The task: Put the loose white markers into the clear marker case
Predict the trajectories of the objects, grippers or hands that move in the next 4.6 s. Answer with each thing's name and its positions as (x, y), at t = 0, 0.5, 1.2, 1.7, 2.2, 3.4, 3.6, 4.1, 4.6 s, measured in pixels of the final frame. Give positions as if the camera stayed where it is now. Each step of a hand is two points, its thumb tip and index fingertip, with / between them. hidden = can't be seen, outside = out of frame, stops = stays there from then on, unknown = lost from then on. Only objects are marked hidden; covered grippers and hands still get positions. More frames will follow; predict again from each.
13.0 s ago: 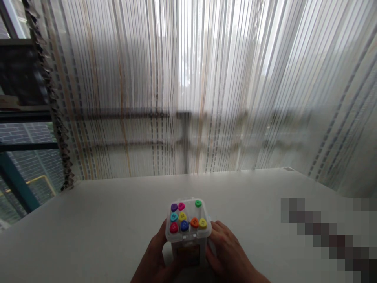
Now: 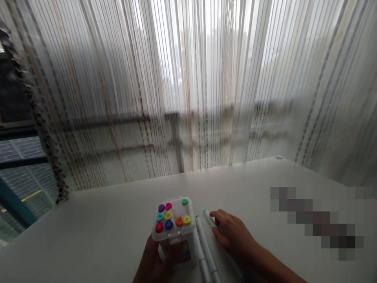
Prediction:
white marker with teal ends: (216, 232) (212, 230) (211, 230) (208, 233) (202, 228) (208, 231) stops
right hand: (217, 229)/(208, 219) (215, 233)/(208, 220) (216, 235)/(207, 221) (214, 238)/(205, 221) (201, 230)/(200, 210) (212, 235)/(205, 225) (212, 235)/(205, 222) stops

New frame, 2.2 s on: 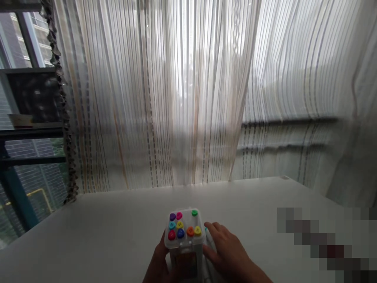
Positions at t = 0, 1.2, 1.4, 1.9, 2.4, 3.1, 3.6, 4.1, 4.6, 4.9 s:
white marker with teal ends: (211, 242) (217, 245) (216, 245) stops
right hand: (206, 247)/(205, 225) (218, 254)/(210, 242) (217, 253)/(210, 239) stops

